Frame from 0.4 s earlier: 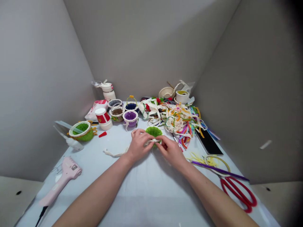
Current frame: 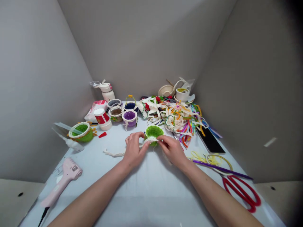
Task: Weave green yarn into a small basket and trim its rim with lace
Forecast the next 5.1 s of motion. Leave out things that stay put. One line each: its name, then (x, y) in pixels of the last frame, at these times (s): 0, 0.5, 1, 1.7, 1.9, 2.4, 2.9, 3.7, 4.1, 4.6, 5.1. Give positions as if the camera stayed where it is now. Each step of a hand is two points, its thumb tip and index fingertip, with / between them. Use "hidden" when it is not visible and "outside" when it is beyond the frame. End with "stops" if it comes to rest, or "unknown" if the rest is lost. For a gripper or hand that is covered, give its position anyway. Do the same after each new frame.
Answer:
white braided lace trim: (150, 140) (151, 140) (152, 140) (153, 140) (154, 140) (154, 140) (153, 136) (151, 132) (151, 133) (153, 135) (155, 139)
needle with white thread: hidden hidden hidden hidden hidden hidden (161, 139) (157, 133) (157, 135) (157, 138) (158, 141)
left hand: (147, 141)/(145, 136) (146, 142)/(148, 140) (148, 142)/(150, 141) (152, 143)/(154, 141) (152, 142)/(153, 141) (153, 142)/(154, 141) (151, 137)/(152, 137) (149, 133)/(149, 134) (149, 133)/(149, 134) (152, 136)/(152, 136) (154, 139)/(155, 139)
right hand: (159, 142)/(156, 140) (158, 143)/(155, 142) (158, 143)/(156, 141) (156, 142)/(154, 143) (156, 142)/(155, 140) (157, 142)/(155, 141) (164, 141)/(161, 139) (159, 135)/(156, 136) (158, 135)/(156, 136) (158, 138)/(156, 140) (159, 133)/(160, 134)

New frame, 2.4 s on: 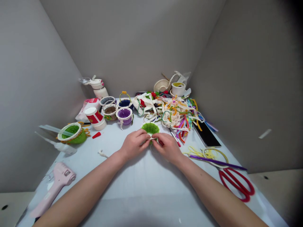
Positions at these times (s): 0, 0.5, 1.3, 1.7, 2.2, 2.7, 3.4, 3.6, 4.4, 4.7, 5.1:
white braided lace trim: (151, 137) (149, 134) (148, 130) (148, 130) (149, 133) (152, 136) stops
needle with white thread: hidden (158, 137) (153, 131) (153, 133) (154, 136) (154, 138) (157, 124) (162, 118) (162, 118) (160, 121) (158, 125)
left hand: (149, 140)/(151, 139) (147, 135)/(148, 135) (145, 131)/(146, 132) (145, 131)/(146, 132) (148, 134)/(148, 134) (151, 137)/(151, 137) stops
right hand: (153, 140)/(152, 139) (161, 138)/(158, 137) (155, 132)/(152, 133) (154, 132)/(152, 133) (154, 135)/(153, 137) (155, 131)/(157, 131) (156, 106)/(158, 110) (166, 98)/(170, 101) (168, 109)/(170, 110) (155, 140)/(152, 139) (154, 138)/(152, 137)

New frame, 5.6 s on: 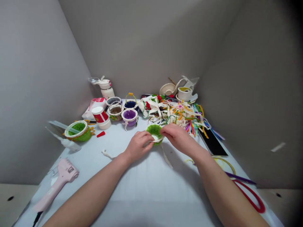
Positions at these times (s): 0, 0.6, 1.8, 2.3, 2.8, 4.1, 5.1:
white braided lace trim: (154, 141) (155, 141) (153, 138) (152, 135) (149, 132) (153, 143) (154, 142)
needle with white thread: (160, 134) hidden hidden hidden (147, 137) hidden hidden
left hand: (153, 142)/(154, 141) (153, 142)/(154, 142) (151, 138)/(152, 138) (150, 135)/(150, 136) (147, 133)/(148, 134) (153, 145)/(154, 142) (150, 144)/(152, 142)
right hand: (163, 132)/(160, 136) (161, 134)/(159, 139) (157, 133)/(153, 136) (157, 131)/(154, 134) (142, 154)/(140, 157) (160, 149)/(159, 143) (161, 145)/(158, 145)

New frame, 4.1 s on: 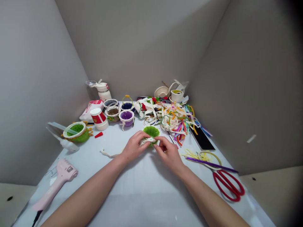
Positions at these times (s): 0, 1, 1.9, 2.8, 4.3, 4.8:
white braided lace trim: (149, 141) (150, 140) (153, 142) (150, 135) (149, 133) (151, 135)
left hand: (149, 142)/(150, 139) (146, 141)/(148, 140) (152, 144)/(152, 143) (149, 136)/(149, 136) (147, 134)/(148, 134) (149, 136)/(150, 136)
right hand: (155, 145)/(154, 140) (156, 142)/(153, 142) (156, 144)/(155, 140) (162, 137)/(158, 139) (156, 136)/(153, 136) (156, 137)/(152, 138)

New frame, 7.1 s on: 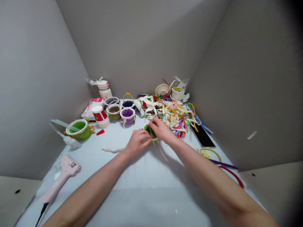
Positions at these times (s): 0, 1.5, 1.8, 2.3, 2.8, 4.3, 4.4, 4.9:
right hand: (150, 124)/(150, 127) (155, 133)/(156, 133) (152, 138)/(150, 138) (152, 138)/(151, 138) (151, 138)/(149, 139) (155, 131)/(153, 135) (155, 131)/(153, 136) (152, 131)/(152, 135)

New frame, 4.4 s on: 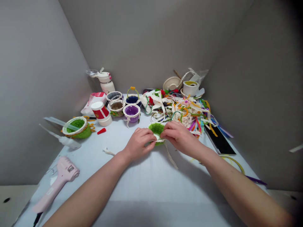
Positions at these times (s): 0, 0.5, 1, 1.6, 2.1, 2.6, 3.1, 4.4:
right hand: (164, 134)/(162, 139) (160, 134)/(160, 139) (161, 133)/(161, 137) (161, 133)/(160, 138) (158, 135)/(158, 140) (159, 137)/(155, 135) (159, 143)/(156, 146) (166, 149)/(167, 143)

